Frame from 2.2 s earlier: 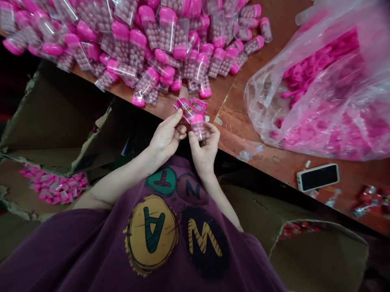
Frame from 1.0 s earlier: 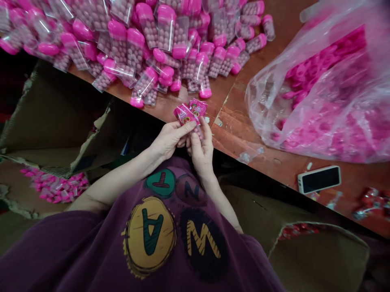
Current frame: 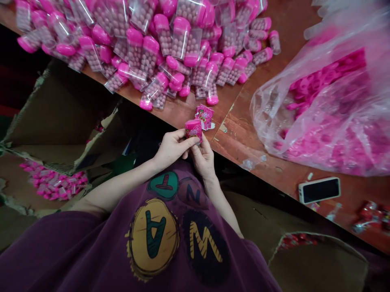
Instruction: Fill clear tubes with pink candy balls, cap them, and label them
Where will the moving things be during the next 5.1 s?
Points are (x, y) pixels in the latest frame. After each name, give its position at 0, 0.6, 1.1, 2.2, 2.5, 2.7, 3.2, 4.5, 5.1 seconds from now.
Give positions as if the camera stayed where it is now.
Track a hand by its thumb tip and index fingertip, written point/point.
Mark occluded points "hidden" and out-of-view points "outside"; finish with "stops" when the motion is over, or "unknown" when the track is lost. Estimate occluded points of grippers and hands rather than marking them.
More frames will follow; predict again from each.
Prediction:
pink-capped candy tube: (194, 135) (173, 130) hidden hidden hidden hidden hidden hidden hidden
pink printed label: (193, 128) (169, 121) hidden hidden hidden hidden hidden hidden hidden
pink-capped candy tube: (212, 94) (212, 94) (215, 95) (223, 126) (222, 129) (217, 130) (219, 132) (202, 139) (205, 135)
pink printed label: hidden hidden hidden (205, 117) (204, 122) (203, 122) (201, 124) (190, 119) (188, 119)
left hand: (202, 137)/(195, 141) (176, 126)/(170, 134) (185, 123)/(192, 117) (197, 129)/(209, 126) (203, 133)/(198, 126) (203, 129)/(198, 135) (203, 128)/(197, 136) (195, 111)/(189, 129) (192, 110)/(185, 126)
right hand: (191, 144)/(193, 129) (175, 142)/(177, 123) (212, 88)/(212, 86) (216, 120)/(217, 121) (208, 127)/(216, 120) (203, 131)/(211, 123) (203, 130)/(209, 122) (207, 135)/(200, 130) (206, 137)/(212, 125)

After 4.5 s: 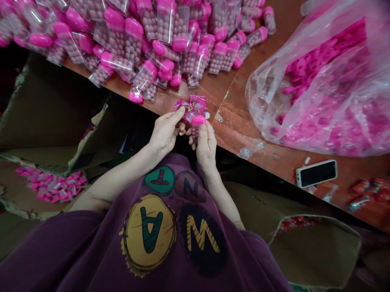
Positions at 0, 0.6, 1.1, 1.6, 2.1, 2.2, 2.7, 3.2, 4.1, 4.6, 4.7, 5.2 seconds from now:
pink-capped candy tube: (197, 129) (200, 125) (194, 128) (197, 129) (193, 129) (193, 129) (195, 129) (194, 129) (186, 127) (185, 129) (182, 127) hidden
pink printed label: (183, 109) (181, 109) (182, 108) (182, 110) (185, 107) (187, 108) (188, 111) (191, 114) (181, 112) (183, 120) (180, 118) hidden
left hand: (188, 100)/(183, 120) (184, 100)/(179, 118) (187, 100)/(181, 119) (185, 102)/(180, 118) (192, 105)/(186, 123) (195, 107)/(187, 124) (200, 117)/(192, 128) (201, 124)/(195, 131) (190, 112)/(186, 127) (192, 122)/(188, 136) (189, 123)/(184, 136) (75, 109)/(92, 107)
right hand: (202, 124)/(194, 120) (200, 127)/(206, 114) (190, 131)/(203, 117) (193, 133)/(206, 120) (192, 130)/(200, 124) (192, 130)/(198, 122) (191, 135)/(201, 116) (193, 132)/(196, 117) (189, 134)/(194, 117) (188, 132)/(191, 120) (182, 132)/(186, 120) (184, 81)/(178, 82)

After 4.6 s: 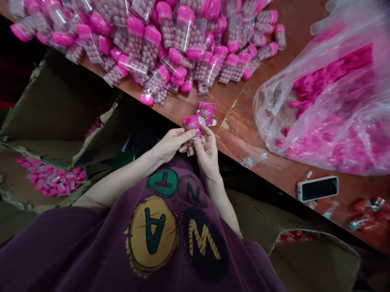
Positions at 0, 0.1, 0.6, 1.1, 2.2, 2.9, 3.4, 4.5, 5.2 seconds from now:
pink-capped candy tube: hidden hidden hidden hidden (173, 93) (218, 133) (201, 131) (213, 145) (208, 125)
pink printed label: hidden hidden hidden hidden hidden hidden hidden (206, 114) (189, 106)
stack of pink labels: (205, 114) (205, 114) (205, 114) (205, 114) (205, 114) (205, 114) (205, 114) (219, 125) (207, 111)
left hand: (201, 128)/(195, 141) (197, 129)/(191, 141) (87, 106)/(103, 105) (148, 101)/(148, 106) (161, 95)/(165, 102) (199, 126)/(197, 132) (193, 122)/(192, 127) (204, 113)/(203, 120) (190, 102)/(184, 111)
right hand: (195, 137)/(199, 126) (190, 136)/(193, 125) (196, 88)/(190, 88) (156, 87)/(146, 79) (169, 101)/(175, 80) (214, 135)/(212, 126) (204, 128)/(202, 122) (214, 136)/(211, 135) (197, 123)/(207, 112)

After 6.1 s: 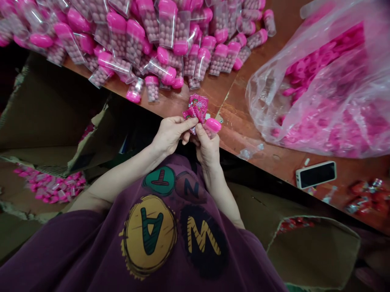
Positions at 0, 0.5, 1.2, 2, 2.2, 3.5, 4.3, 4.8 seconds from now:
pink-capped candy tube: (211, 128) (208, 132) (200, 130) (195, 133) (194, 133) (191, 136) (188, 130) (152, 122)
pink printed label: (195, 114) (184, 114) (182, 114) (182, 115) (184, 115) (185, 117) (183, 117) (146, 113)
left hand: (201, 115)/(188, 128) (188, 105)/(180, 122) (183, 105)/(177, 122) (186, 106)/(181, 125) (187, 107)/(183, 126) (198, 123)/(188, 136) (192, 117)/(185, 131) (145, 110)/(150, 121)
right hand: (197, 122)/(199, 134) (220, 120)/(203, 136) (197, 128)/(199, 129) (207, 125)/(200, 120) (204, 125)/(199, 121) (199, 130)/(197, 118) (188, 134)/(195, 120) (169, 139)/(174, 122)

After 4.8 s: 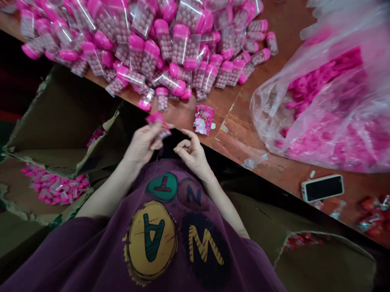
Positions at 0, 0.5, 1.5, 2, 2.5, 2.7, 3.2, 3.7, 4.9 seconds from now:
pink-capped candy tube: (162, 98) (162, 96) (215, 144) (211, 130) (217, 125) (218, 126) (224, 130) (227, 133) (213, 140)
stack of pink labels: (204, 119) (204, 119) (204, 119) (204, 119) (208, 119) (208, 117) (211, 115) stops
left hand: (156, 118)/(159, 128) (157, 108)/(158, 110) (194, 124)/(199, 126) (199, 122)/(193, 126) (196, 117)/(193, 124) (196, 117)/(193, 123) (207, 119)/(201, 126) (210, 114)/(199, 125) (199, 110)/(189, 122)
right hand: (176, 146)/(182, 130) (162, 102)/(164, 102) (207, 143)/(207, 134) (205, 127)/(207, 116) (206, 121)/(210, 120) (208, 118)/(210, 119) (208, 122)/(214, 134) (218, 117)/(213, 133) (213, 134)/(211, 136)

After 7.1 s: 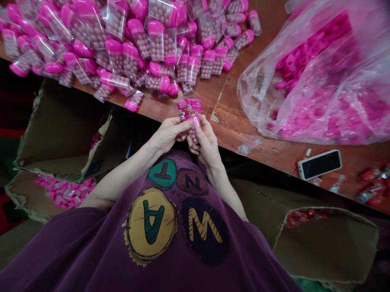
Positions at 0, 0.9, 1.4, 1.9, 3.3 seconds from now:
pink-capped candy tube: (193, 130) (189, 130) (189, 128) (188, 125) (185, 126)
pink printed label: (186, 110) (184, 112) (186, 109) (177, 110) (179, 115)
left hand: (198, 119)/(191, 127) (193, 121)/(192, 129) (190, 114)/(187, 128) (190, 113)/(186, 125) (187, 120)/(182, 132)
right hand: (195, 128)/(195, 114) (191, 130)/(195, 119) (192, 129)/(195, 121) (184, 134)/(191, 118) (184, 134)/(191, 120)

